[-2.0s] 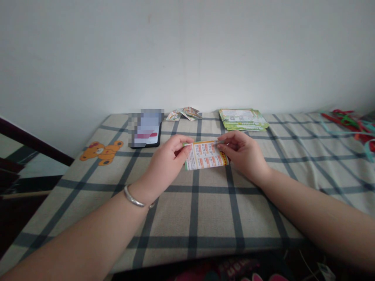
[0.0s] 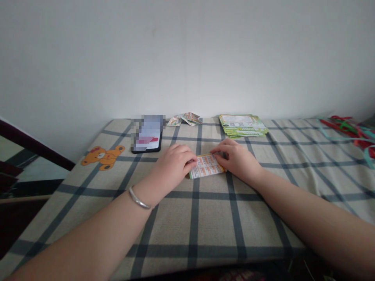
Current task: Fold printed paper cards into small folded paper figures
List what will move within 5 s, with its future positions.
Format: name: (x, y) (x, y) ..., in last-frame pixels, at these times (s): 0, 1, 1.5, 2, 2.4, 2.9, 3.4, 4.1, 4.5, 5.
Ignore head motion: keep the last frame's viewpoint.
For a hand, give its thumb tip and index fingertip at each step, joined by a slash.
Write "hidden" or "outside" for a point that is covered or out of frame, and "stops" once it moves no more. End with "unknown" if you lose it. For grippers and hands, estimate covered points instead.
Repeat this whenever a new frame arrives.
left hand: (196, 163)/(196, 163) (192, 175)/(194, 165) (193, 178)/(194, 164) (192, 177)/(194, 164) (192, 178)/(195, 163) (191, 177)/(195, 164) (199, 179)/(208, 181) (193, 180)/(201, 183) (181, 183)/(189, 186) (198, 179)/(198, 179)
right hand: (217, 156)/(211, 154) (211, 178)/(205, 181) (209, 180)/(203, 180) (214, 180)/(209, 183) (223, 178)/(217, 182) (234, 173)/(225, 179) (231, 174)/(227, 178) (223, 175)/(219, 178) (223, 175)/(220, 178) (223, 174)/(217, 172)

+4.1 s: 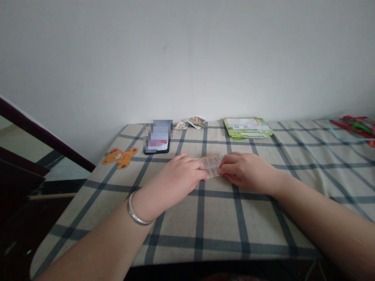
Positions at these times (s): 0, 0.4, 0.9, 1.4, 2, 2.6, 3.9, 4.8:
left hand: (199, 179)/(207, 182) (188, 181)/(196, 184) (204, 178)/(204, 178) (202, 178)/(204, 177) (203, 174)/(206, 171) (204, 178)/(205, 178) (206, 181)/(211, 176) (201, 176)/(208, 173)
right hand: (227, 174)/(224, 177) (228, 175)/(224, 178) (227, 174)/(222, 172) (227, 172)/(227, 173) (228, 166)/(223, 165) (236, 177)/(232, 177) (226, 169)/(219, 164) (222, 172)/(212, 167)

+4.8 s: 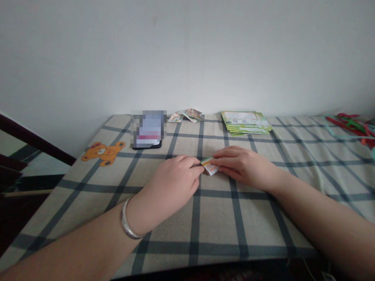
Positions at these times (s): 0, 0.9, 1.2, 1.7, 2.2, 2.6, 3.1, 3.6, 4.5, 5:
white and orange printed paper card: (210, 165) (210, 165) (212, 163) (212, 162) (212, 160) stops
left hand: (197, 174)/(204, 171) (199, 173)/(204, 168) (199, 174)/(206, 166) (200, 176)/(207, 167) (200, 177)/(207, 168) (200, 176)/(206, 168) (201, 178)/(212, 165) (201, 178)/(212, 166) (203, 179)/(213, 166) (203, 179)/(208, 169)
right hand: (220, 171)/(209, 165) (219, 169)/(208, 164) (221, 167)/(217, 163) (222, 164)/(216, 159) (223, 157)/(213, 152) (221, 158)/(212, 152) (222, 158)/(212, 152) (223, 159)/(214, 153) (223, 159)/(213, 154) (220, 172)/(214, 173)

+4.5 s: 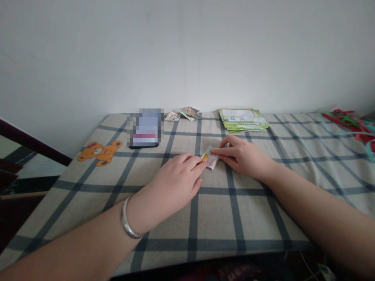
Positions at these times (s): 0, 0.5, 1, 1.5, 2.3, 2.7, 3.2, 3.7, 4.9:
left hand: (200, 177)/(211, 163) (201, 177)/(206, 167) (202, 183)/(208, 169) (203, 182)/(208, 170) (204, 183)/(208, 170) (204, 182)/(209, 169) (202, 183)/(211, 167) (199, 181)/(211, 169) (200, 178)/(207, 166)
right hand: (221, 157)/(211, 152) (218, 170)/(211, 170) (218, 171)/(213, 173) (218, 172)/(215, 176) (218, 174)/(215, 176) (218, 172)/(216, 173) (222, 170)/(217, 171) (226, 162)/(220, 163) (226, 157)/(224, 158)

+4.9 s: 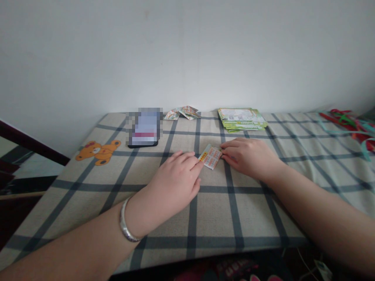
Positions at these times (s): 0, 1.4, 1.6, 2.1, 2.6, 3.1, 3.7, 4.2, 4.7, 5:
white and orange printed paper card: (210, 156) (208, 156) (210, 158) (208, 159) (206, 158) (205, 156) stops
left hand: (199, 176)/(206, 164) (195, 166)/(205, 152) (194, 166)/(204, 159) (197, 172)/(205, 174) (203, 176)/(204, 176) (204, 180)/(211, 175) (202, 178)/(210, 175) (202, 178)/(210, 174) (202, 178)/(209, 172) (202, 180)/(211, 168)
right hand: (224, 156)/(222, 156) (220, 159)/(214, 156) (225, 157)/(220, 161) (219, 172)/(210, 168) (217, 174)/(213, 174) (217, 159)/(217, 160) (216, 160)/(215, 159) (217, 163)/(210, 162) (215, 161)/(207, 160) (216, 161)/(207, 160)

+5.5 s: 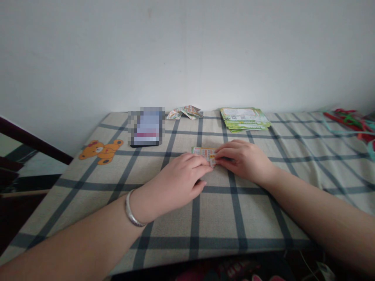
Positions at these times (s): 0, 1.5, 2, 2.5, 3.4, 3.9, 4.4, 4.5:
left hand: (206, 181)/(214, 172) (209, 183)/(213, 163) (209, 184)/(213, 163) (211, 187)/(213, 165) stops
right hand: (219, 161)/(214, 160) (217, 159)/(216, 159) (220, 166)/(215, 166) (221, 164)/(215, 163) (220, 163)/(217, 164) (223, 160)/(222, 161) (226, 156)/(227, 160) (226, 155)/(228, 159)

